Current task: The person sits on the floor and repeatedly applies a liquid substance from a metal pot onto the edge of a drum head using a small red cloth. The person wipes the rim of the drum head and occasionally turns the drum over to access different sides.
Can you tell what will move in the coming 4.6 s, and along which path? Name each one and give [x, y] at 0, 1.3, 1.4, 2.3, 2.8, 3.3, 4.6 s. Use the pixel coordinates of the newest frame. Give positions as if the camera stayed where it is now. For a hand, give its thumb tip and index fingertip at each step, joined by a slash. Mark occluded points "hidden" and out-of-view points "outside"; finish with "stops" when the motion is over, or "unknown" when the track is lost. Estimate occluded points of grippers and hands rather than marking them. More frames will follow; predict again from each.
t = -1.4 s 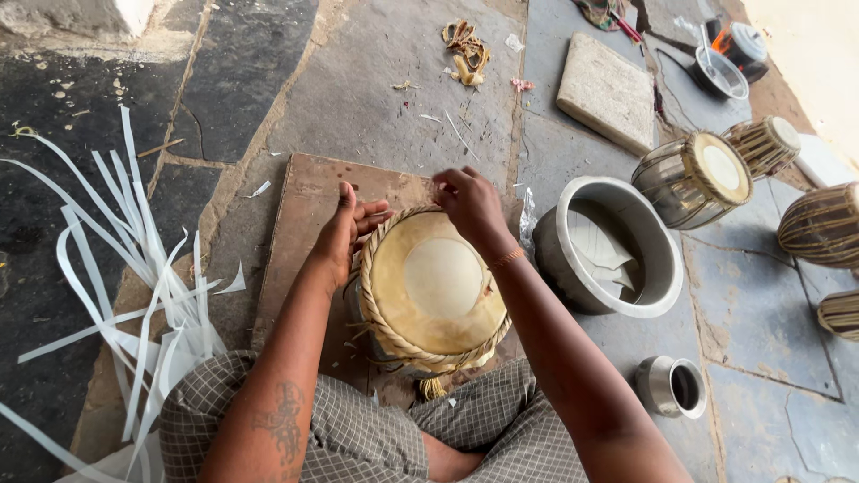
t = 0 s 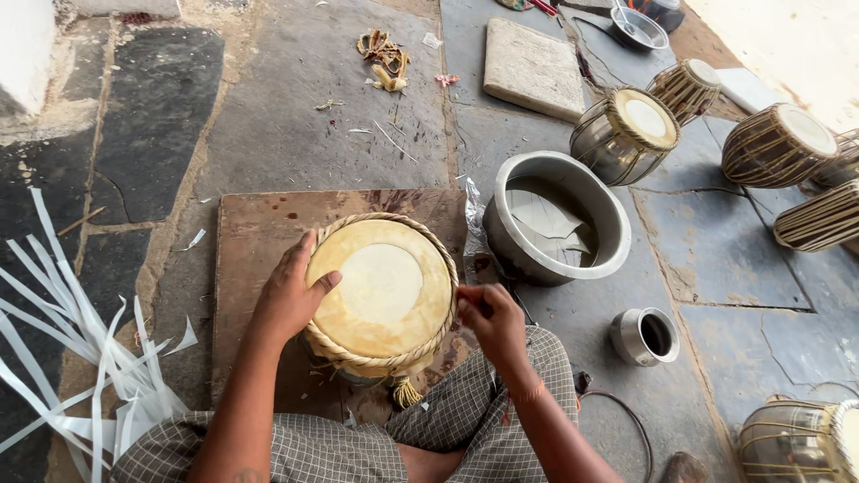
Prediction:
small red cloth: hidden [435, 332] [450, 315] hidden hidden [574, 229] [419, 349]
left hand: [345, 270]/[313, 226] [349, 246]/[323, 211] [339, 239]/[311, 214] [348, 233]/[336, 215] [344, 235]/[337, 221] [344, 239]/[330, 222] [322, 242]/[313, 234]
right hand: [463, 305]/[462, 294] [445, 331]/[442, 322] [456, 321]/[451, 311] [556, 234]/[551, 230] [541, 247]/[545, 249] [566, 232]/[572, 221] [426, 347]/[423, 337]

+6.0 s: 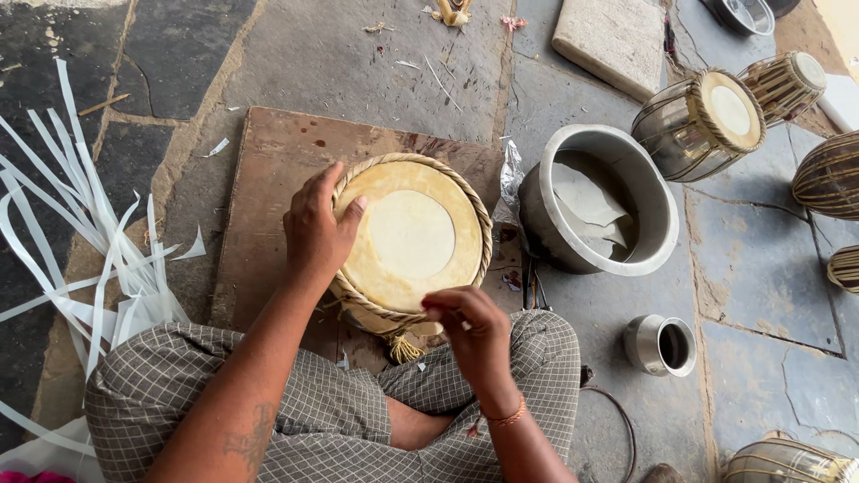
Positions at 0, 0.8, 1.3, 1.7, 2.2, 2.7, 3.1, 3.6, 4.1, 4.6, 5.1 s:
tabla drum with braided rim: [408, 237] [406, 233] [407, 229] [405, 221] [413, 216] [420, 223] [411, 225] [400, 219] [402, 215] [404, 222] [411, 224]
small red cloth: [428, 307] [447, 298] [415, 307] [431, 302] [493, 269] [542, 242] [576, 225] [402, 298] [425, 292] [418, 300] [429, 296]
left hand: [367, 200]/[339, 163] [361, 197]/[326, 159] [345, 175]/[329, 151] [362, 191]/[339, 157] [363, 180]/[341, 150] [368, 184]/[352, 153] [365, 178]/[344, 146] [360, 186]/[331, 149] [359, 183]/[334, 147] [358, 193]/[335, 157] [360, 192]/[339, 159]
right hand: [430, 306]/[429, 296] [439, 304]/[439, 295] [424, 308]/[425, 300] [434, 302]/[435, 295] [547, 236]/[545, 220] [582, 240]/[570, 239] [570, 230]/[575, 219] [406, 301]/[404, 288] [432, 294]/[431, 284] [422, 307]/[420, 295] [429, 301]/[427, 292]

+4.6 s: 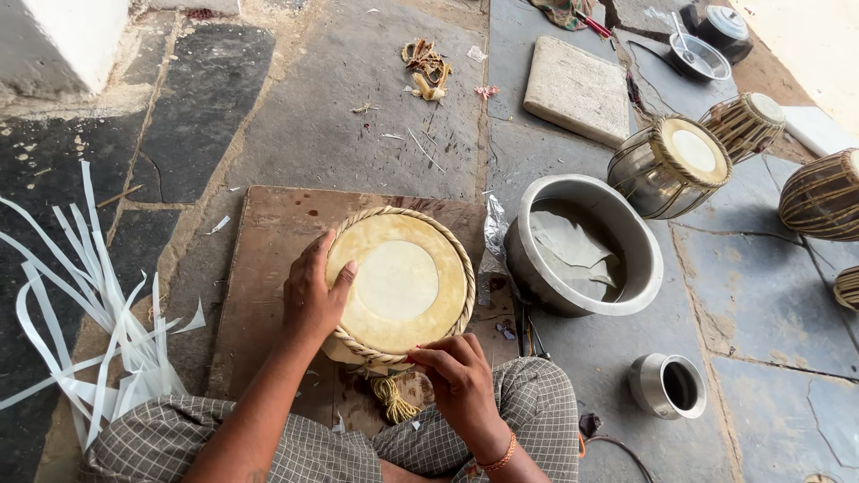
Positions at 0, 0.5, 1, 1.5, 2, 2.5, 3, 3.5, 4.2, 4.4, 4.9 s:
small red cloth: [411, 358] [422, 353] [435, 342] [504, 290] [484, 301] [462, 315] [376, 355] [405, 358] [380, 342] [384, 352] [379, 360]
left hand: [352, 262]/[329, 232] [353, 261]/[333, 233] [349, 252]/[339, 223] [361, 259]/[337, 226] [363, 254]/[346, 220] [361, 256]/[337, 223] [356, 256]/[334, 223] [356, 258]/[335, 224] [356, 254]/[341, 222] stops
right hand: [416, 364]/[412, 353] [422, 358]/[420, 350] [437, 351]/[433, 343] [507, 305]/[504, 293] [579, 279]/[576, 278] [469, 328]/[464, 314] [382, 358]/[376, 347] [415, 358]/[410, 350] [389, 347]/[389, 336] [391, 351]/[392, 346] [392, 371]/[389, 363]

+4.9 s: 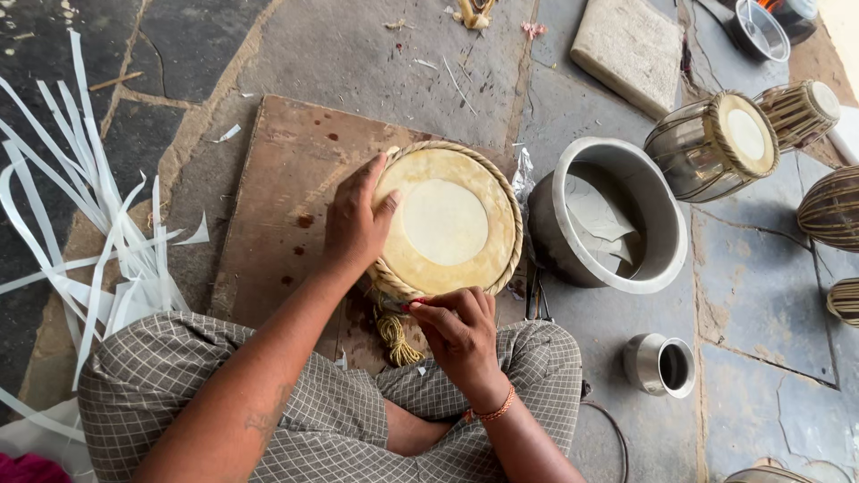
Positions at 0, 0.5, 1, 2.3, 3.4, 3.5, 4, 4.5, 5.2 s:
tabla drum with braided rim: [440, 224] [434, 232] [440, 236] [434, 235] [434, 233] [435, 233] [434, 235] [443, 239] [428, 241]
small red cloth: [407, 307] [582, 250] hidden [453, 303] [447, 313] [464, 307] [424, 311] [584, 252] [596, 233]
left hand: [397, 192]/[379, 155] [393, 186]/[382, 152] [398, 189]/[386, 156] [402, 204]/[386, 161] [394, 196]/[372, 158] [396, 197]/[373, 159] [397, 195]/[377, 158] [405, 208]/[384, 166] [387, 190]/[372, 156]
right hand: [418, 321]/[418, 312] [582, 261]/[582, 249] [594, 262]/[585, 257] [460, 306]/[460, 295] [451, 319]/[448, 309] [470, 308]/[468, 295] [437, 307]/[433, 304] [584, 251]/[583, 243] [595, 237]/[597, 230]

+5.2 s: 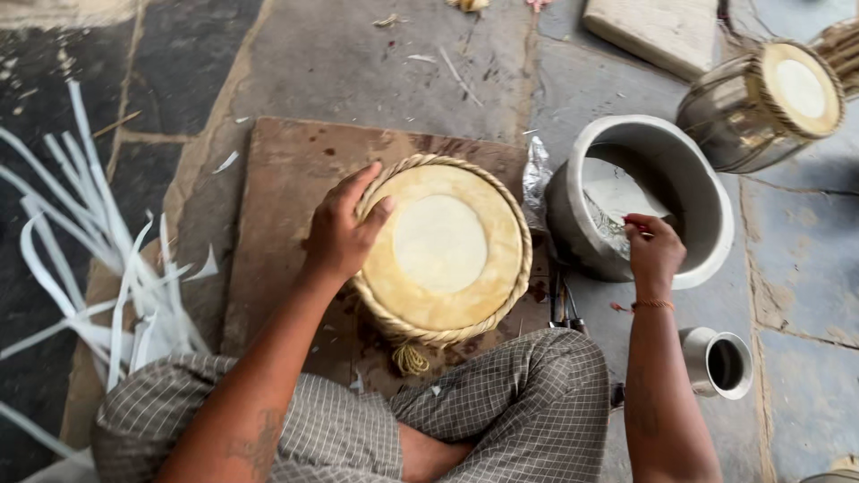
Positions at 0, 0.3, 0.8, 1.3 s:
small red cloth: [627, 220] [558, 260] [387, 319] [459, 331]
left hand: [392, 200]/[375, 164] [398, 207]/[372, 169] [395, 216]/[373, 178] [398, 217]/[377, 177]
right hand: [626, 225]/[628, 217] [569, 265]/[567, 252] [399, 326]/[394, 317] [466, 334]/[459, 324]

